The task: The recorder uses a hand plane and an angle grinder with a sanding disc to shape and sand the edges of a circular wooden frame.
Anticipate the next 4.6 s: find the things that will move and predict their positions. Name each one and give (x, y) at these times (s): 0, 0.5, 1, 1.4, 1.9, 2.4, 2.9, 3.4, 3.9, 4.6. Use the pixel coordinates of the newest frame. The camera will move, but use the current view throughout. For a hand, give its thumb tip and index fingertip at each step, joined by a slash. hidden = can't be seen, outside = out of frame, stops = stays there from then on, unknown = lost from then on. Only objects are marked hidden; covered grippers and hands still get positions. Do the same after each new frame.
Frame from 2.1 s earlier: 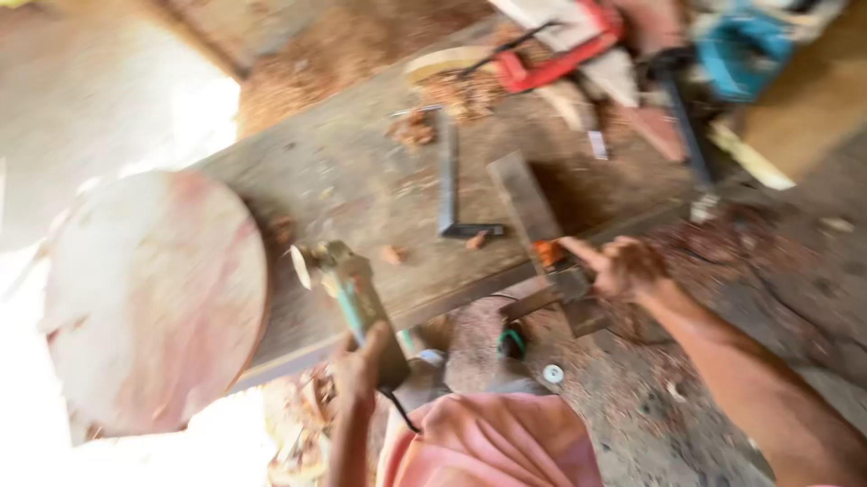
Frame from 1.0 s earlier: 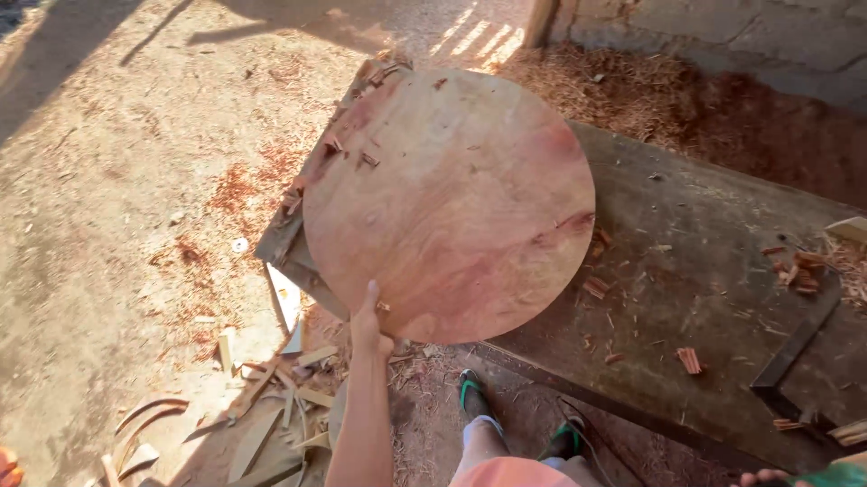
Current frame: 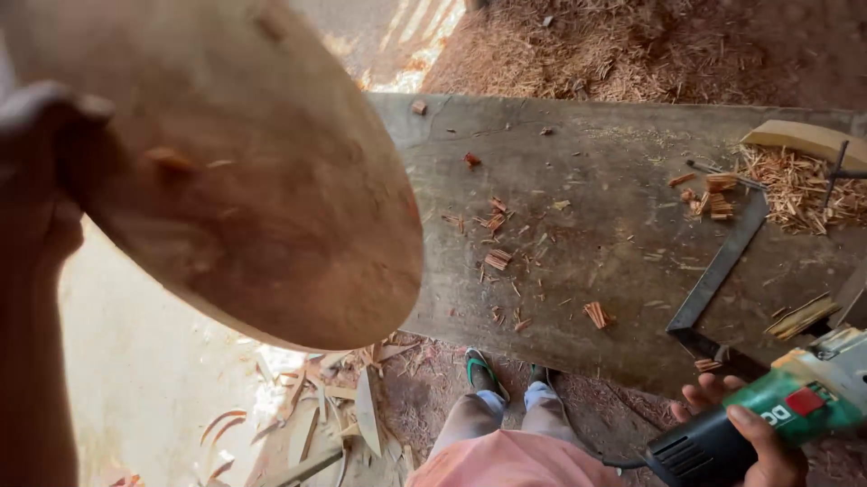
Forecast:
green angle grinder with sanding disc: (772, 410) (804, 404) (745, 426) (641, 444) (603, 380) (562, 394) (396, 410) (315, 382) (259, 348) (214, 298)
round wooden frame with raised rim: (230, 169) (453, 268) (438, 209) (422, 187) stops
left hand: (119, 61)/(115, 57) (447, 367)/(445, 296) (403, 377)/(427, 345) (374, 363)/(389, 323) (570, 364)/(603, 356) (557, 416)/(571, 383) (387, 426)/(415, 399) (297, 397)/(331, 372) (239, 358)/(276, 340) (196, 306)/(236, 296)
right hand: (735, 403)/(730, 381) (800, 386)/(800, 365) (717, 434)/(726, 402) (608, 471)/(612, 428) (570, 407)/(579, 380) (531, 423)/(549, 397) (372, 436)/(394, 409) (295, 407)/(324, 383) (239, 373)/(269, 348) (195, 322)/(222, 299)

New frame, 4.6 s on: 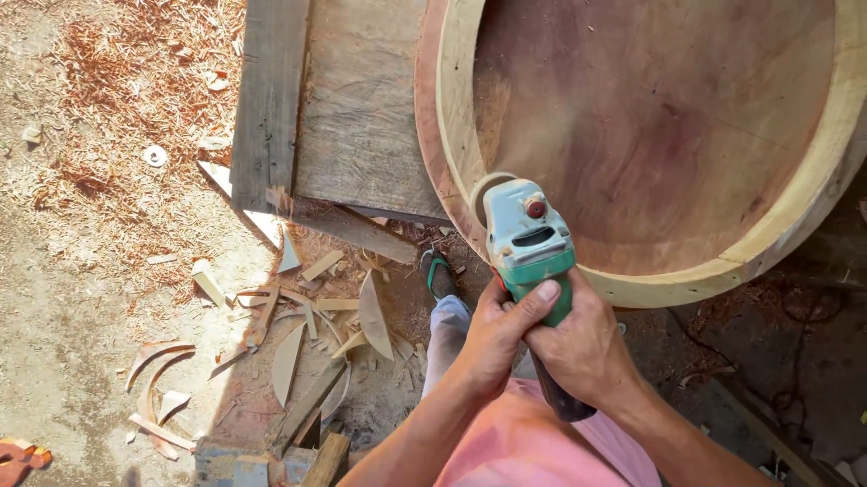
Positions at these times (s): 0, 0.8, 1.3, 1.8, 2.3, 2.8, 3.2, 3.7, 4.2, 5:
green angle grinder with sanding disc: (534, 268) (574, 324) (720, 414) (857, 453) outside outside outside outside (837, 325) (766, 350)
round wooden frame with raised rim: (648, 95) (648, 95) (648, 95) (648, 95) (648, 95) (648, 95) (648, 95) (653, 157) (807, 205) (807, 205)
left hand: (547, 288)/(546, 261) (589, 355)/(573, 317) (751, 450)/(727, 396) outside/(866, 441) outside outside outside (723, 355)/(731, 324) (829, 374)/(765, 337) (792, 372)/(764, 347)
right hand: (520, 309)/(536, 268) (559, 372)/(583, 320) (702, 447)/(713, 408) (836, 484)/(842, 449) outside outside outside outside (824, 365)/(810, 323) (772, 386)/(762, 336)

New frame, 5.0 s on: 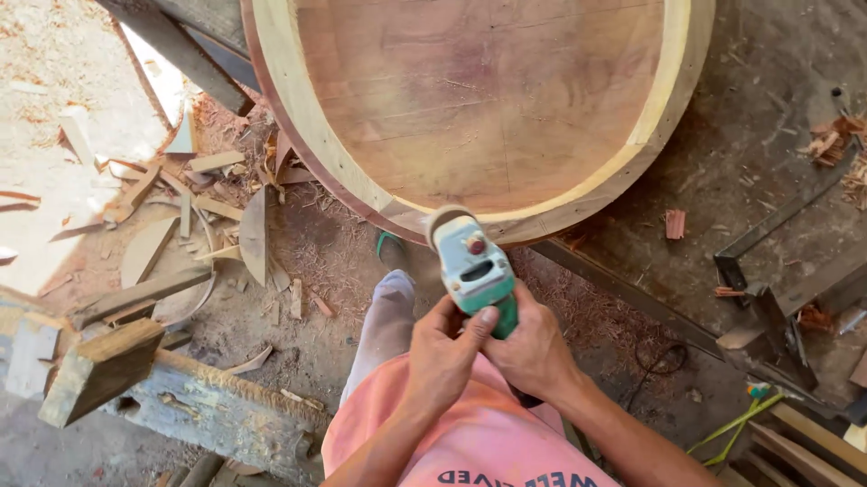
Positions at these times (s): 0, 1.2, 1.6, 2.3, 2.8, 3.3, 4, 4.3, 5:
green angle grinder with sanding disc: (484, 292) (581, 283) (609, 279) (653, 258) (726, 220) (672, 297) (504, 273) (429, 307) (562, 299)
round wooden frame with raised rim: (477, 61) (477, 61) (477, 61) (477, 61) (477, 61) (422, 73) (392, 99) stops
left hand: (489, 312)/(487, 293) (596, 305)/(582, 290) (628, 299)/(609, 284) (675, 280)/(640, 272) (601, 255)/(587, 200) (458, 261)/(464, 238) (440, 291)/(422, 274) (437, 324)/(433, 303) (577, 319)/(563, 293)
right hand: (470, 322)/(491, 284) (571, 317)/(574, 277) (603, 310)/(605, 272) (641, 291)/(645, 263) (700, 243)/(698, 224) (648, 322)/(649, 302) (486, 311)/(493, 274) (421, 340)/(436, 295) (559, 332)/(559, 284)

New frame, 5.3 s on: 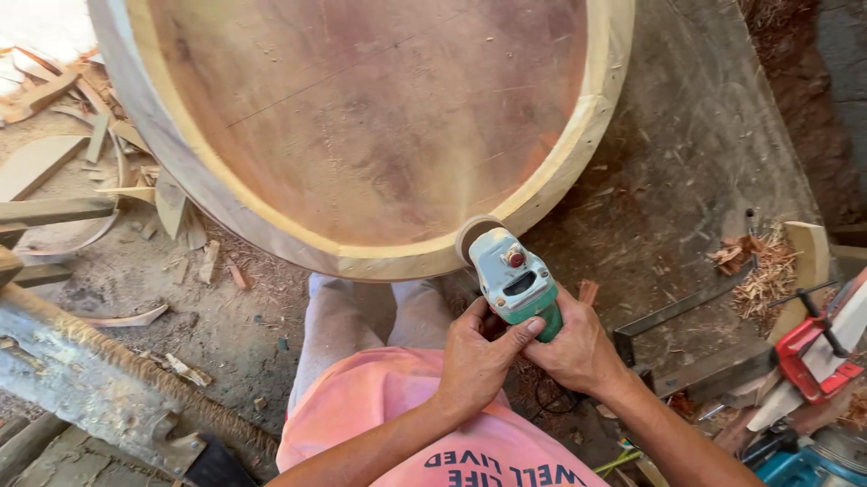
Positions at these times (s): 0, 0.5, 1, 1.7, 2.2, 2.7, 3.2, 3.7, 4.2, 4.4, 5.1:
green angle grinder with sanding disc: (523, 300) (580, 261) (636, 217) (607, 241) (566, 266) (519, 287) (462, 284) (480, 269) (655, 384) (628, 365) (501, 242)
round wooden frame with raised rim: (363, 70) (363, 70) (363, 70) (363, 70) (363, 70) (363, 70) (363, 70) (363, 70) (541, 51) (514, 39) (439, 29)
left hand: (537, 324)/(527, 296) (595, 285)/(576, 270) (658, 237)/(622, 238) (626, 261)/(591, 260) (579, 288)/(556, 280) (529, 308)/(518, 288) (471, 305)/(466, 278) (359, 232)/(341, 221) (427, 186)/(344, 146) (382, 59)/(279, 2) (507, 258)/(502, 241)
right hand: (516, 334)/(523, 289) (571, 300)/(576, 266) (622, 251)/(628, 228) (592, 274)/(598, 250) (553, 297)/(562, 273) (509, 316)/(517, 279) (453, 312)/(467, 272) (457, 312)/(475, 266) (624, 397)/(628, 385) (604, 382)/(612, 365) (496, 268)/(509, 241)

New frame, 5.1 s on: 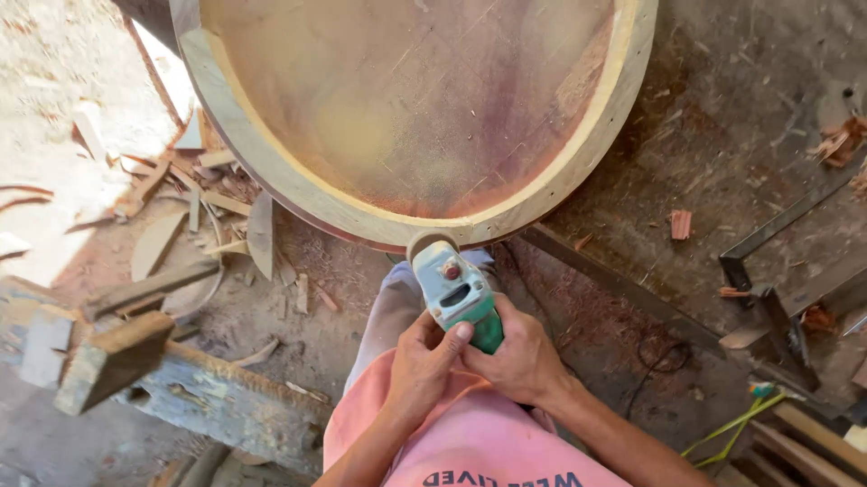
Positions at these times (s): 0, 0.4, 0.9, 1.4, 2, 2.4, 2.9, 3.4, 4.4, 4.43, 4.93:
green angle grinder with sanding disc: (465, 308) (474, 310) (485, 310) (509, 297) (559, 243) (586, 196) (568, 188) (490, 218) (372, 298) (378, 296) (467, 293)
left hand: (469, 328)/(470, 303) (477, 328)/(476, 303) (490, 328)/(488, 307) (507, 317)/(502, 302) (563, 264)/(543, 266) (589, 209)/(565, 220) (564, 194)/(547, 210) (485, 225)/(478, 232) (371, 314)/(380, 294) (376, 313)/(385, 294) (464, 308)/(459, 292)
right hand: (456, 341)/(475, 305) (462, 338)/(479, 293) (477, 341)/(487, 295) (502, 328)/(510, 295) (552, 279)/(565, 251) (573, 228)/(588, 208) (560, 222)/(574, 203) (486, 249)/(496, 223) (356, 327)/(378, 286) (361, 327)/(383, 285) (459, 319)/(466, 288)

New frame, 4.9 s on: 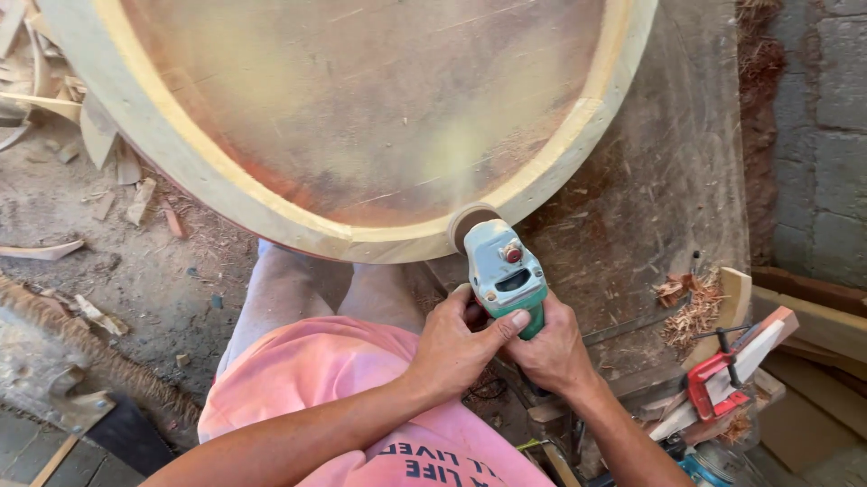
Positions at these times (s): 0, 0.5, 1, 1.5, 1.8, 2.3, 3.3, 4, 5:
green angle grinder with sanding disc: (513, 298) (589, 280) (636, 245) (671, 277) (637, 278) (621, 336) (558, 274) (513, 294) outside
round wooden frame with raised rim: (349, 61) (349, 61) (349, 61) (477, 42) (433, 34) (454, 71) (224, 273) (175, 231) (382, 171)
left hand: (524, 318)/(503, 295) (604, 304)/(565, 287) (664, 271)/(601, 263) (434, 277)/(425, 228) (395, 266)/(396, 244) (529, 329)/(453, 289) (245, 307)/(211, 322) (194, 254)/(153, 287) (359, 237)/(367, 229)
right hand: (495, 322)/(505, 289) (567, 306)/(573, 279) (609, 271)/(618, 248) (680, 248)/(664, 240) (652, 253)/(637, 243) (637, 322)/(629, 308) (562, 283)/(560, 259) (500, 315)/(496, 303) outside

